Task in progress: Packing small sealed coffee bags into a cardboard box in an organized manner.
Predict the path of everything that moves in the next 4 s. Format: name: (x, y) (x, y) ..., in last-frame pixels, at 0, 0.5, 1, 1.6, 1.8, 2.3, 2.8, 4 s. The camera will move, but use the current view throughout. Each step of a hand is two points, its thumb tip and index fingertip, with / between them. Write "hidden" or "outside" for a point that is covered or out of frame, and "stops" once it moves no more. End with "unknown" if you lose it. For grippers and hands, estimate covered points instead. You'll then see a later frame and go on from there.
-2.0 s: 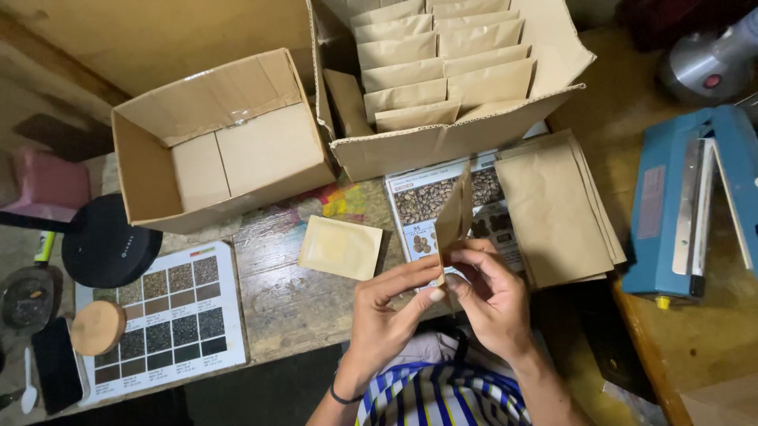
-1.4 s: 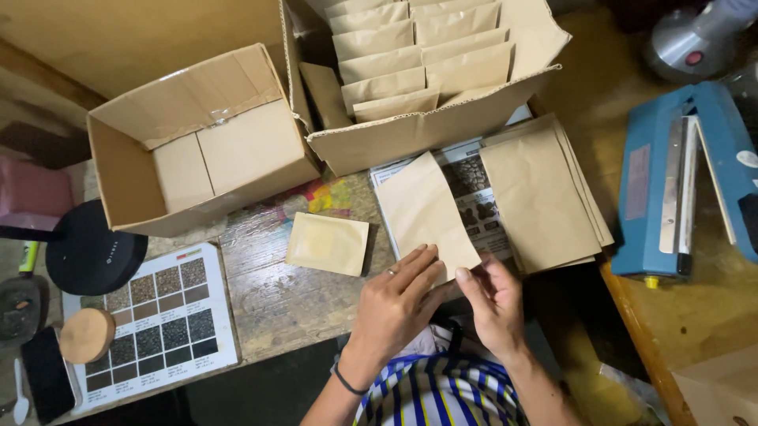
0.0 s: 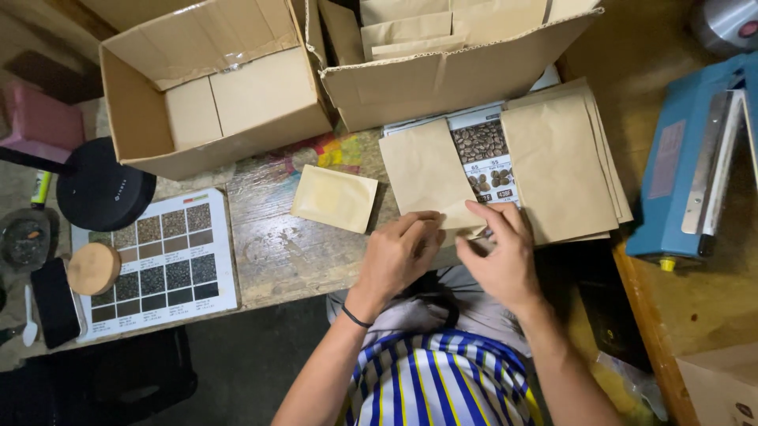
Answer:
brown paper pouch: (429, 178) (444, 181) (444, 172) (444, 172) (444, 172) (449, 171) (430, 181) (422, 186)
small cream coffee sachets: (335, 198) (338, 198) (341, 199) (443, 256) (492, 252) (510, 279) (498, 264) (457, 278)
left hand: (440, 234)/(436, 233) (342, 201)/(297, 182) (350, 205)/(301, 189) (427, 259)/(427, 228) (446, 222)/(441, 209) (468, 234)/(459, 222) (465, 230)/(460, 228) (459, 234)/(448, 236)
right hand: (461, 240)/(468, 205) (479, 230)/(476, 206) (477, 239)/(467, 202) (438, 266)/(447, 245) (493, 253)/(499, 230) (507, 287)/(514, 275) (499, 263)/(511, 263) (457, 271)/(474, 248)

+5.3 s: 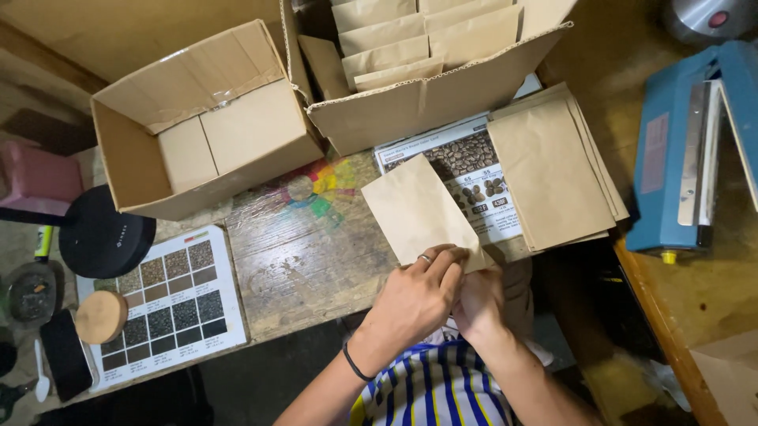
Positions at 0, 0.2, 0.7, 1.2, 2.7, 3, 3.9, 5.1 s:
brown paper pouch: (422, 217) (429, 212) (423, 207) (409, 216) (383, 196) (366, 197) (351, 182) (362, 191)
left hand: (458, 273)/(457, 261) (440, 278)/(433, 269) (392, 240)/(416, 232) (359, 201)/(375, 197) (359, 182)/(372, 199) (323, 175)/(342, 182) (294, 188)/(324, 183) (312, 201)/(336, 202)
right hand: (450, 267)/(457, 263) (458, 259)/(463, 252) (480, 250)/(470, 237) (451, 191)/(449, 207) (405, 224)/(415, 193) (435, 249)/(435, 207) (393, 246)/(416, 201) (423, 235)/(439, 208)

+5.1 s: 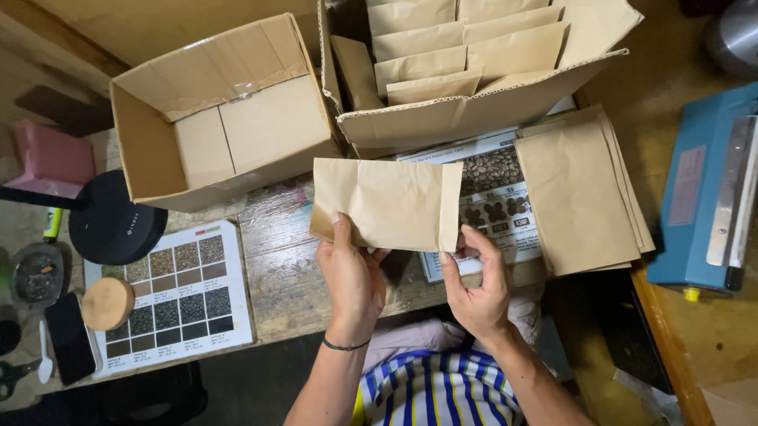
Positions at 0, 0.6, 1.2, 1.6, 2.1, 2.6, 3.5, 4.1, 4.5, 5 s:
brown paper pouch: (386, 205) (388, 209) (394, 213) (420, 215) (407, 217) (429, 237) (452, 240) (447, 250) stops
left hand: (334, 211)/(357, 211) (340, 215)/(360, 216) (338, 218)/(356, 217) (369, 236)/(392, 227) (357, 228)/(383, 243) (416, 244)/(439, 229) (431, 245)/(430, 225) (423, 245)/(437, 229) (407, 239)/(424, 250) (412, 239)/(407, 243)
right hand: (444, 254)/(464, 228) (444, 255)/(454, 245) (458, 265)/(462, 271) (470, 263)/(468, 272) (452, 280)/(456, 292) (474, 249)/(491, 203) (478, 227)/(473, 221) (473, 240)/(461, 226) (479, 235)/(473, 256) (486, 231)/(478, 255)

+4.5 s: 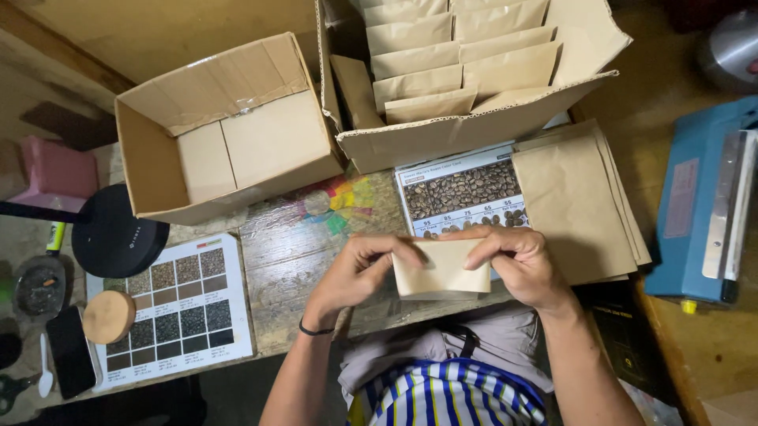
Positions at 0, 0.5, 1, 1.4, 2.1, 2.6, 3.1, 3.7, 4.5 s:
left hand: (406, 254)/(422, 266) (411, 253)/(406, 258) (430, 253)/(396, 261) (404, 236)/(431, 233) (443, 247)/(448, 240) (414, 227)/(428, 243) (442, 250)/(434, 245) (413, 259)/(406, 232) (428, 260)/(427, 241)
right hand: (476, 249)/(471, 271) (484, 246)/(476, 270) (458, 252)/(473, 213) (478, 230)/(472, 220) (459, 246)/(460, 243) (479, 233)/(477, 236) (466, 233)/(472, 219) (453, 273)/(449, 251) (453, 245)/(456, 274)

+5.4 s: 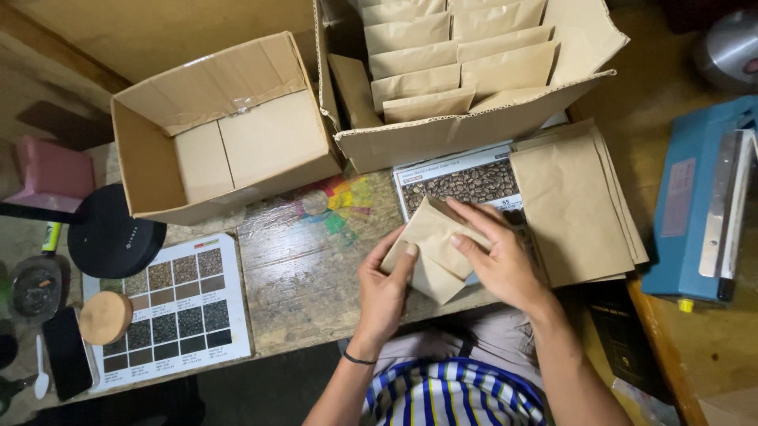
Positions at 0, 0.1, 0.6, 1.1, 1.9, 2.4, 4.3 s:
brown paper pouch: (435, 250) (438, 248) (439, 255) (441, 253) (437, 251) (443, 251) (470, 243)
stack of flat brown paper pouches: (577, 202) (577, 202) (577, 202) (577, 202) (577, 202) (577, 202) (614, 81)
left hand: (417, 248)/(407, 226) (420, 252)/(406, 226) (430, 233)/(450, 207) (425, 237)/(443, 216) (434, 257)/(438, 212) (445, 257)/(439, 211) (454, 223)/(463, 197)
right hand: (452, 241)/(447, 200) (453, 237)/(449, 199) (455, 231)/(444, 219) (468, 258)/(460, 229) (428, 269)/(447, 225) (438, 272)/(450, 228) (633, 102)/(658, 58)

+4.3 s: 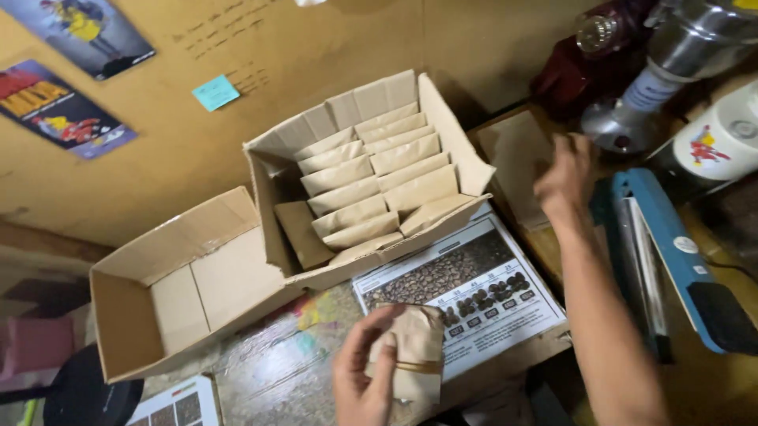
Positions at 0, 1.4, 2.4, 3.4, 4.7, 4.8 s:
brown paper pouch: (410, 353) (309, 391) (330, 379) (461, 280) (447, 313) (447, 313)
stack of flat brown paper pouches: (521, 166) (545, 165) stops
empty shallow cardboard box: (189, 288) (189, 288) (189, 288) (188, 284) outside outside
left hand: (392, 336)/(397, 309) (305, 389)/(287, 402) (323, 377)/(313, 395) (227, 340)/(222, 330) outside/(276, 419) (286, 422)/(287, 409)
right hand: (546, 176)/(551, 141) (343, 354)/(333, 328) (352, 362)/(348, 304) (473, 285)/(497, 249) (402, 359)/(371, 346) (403, 350)/(367, 339)

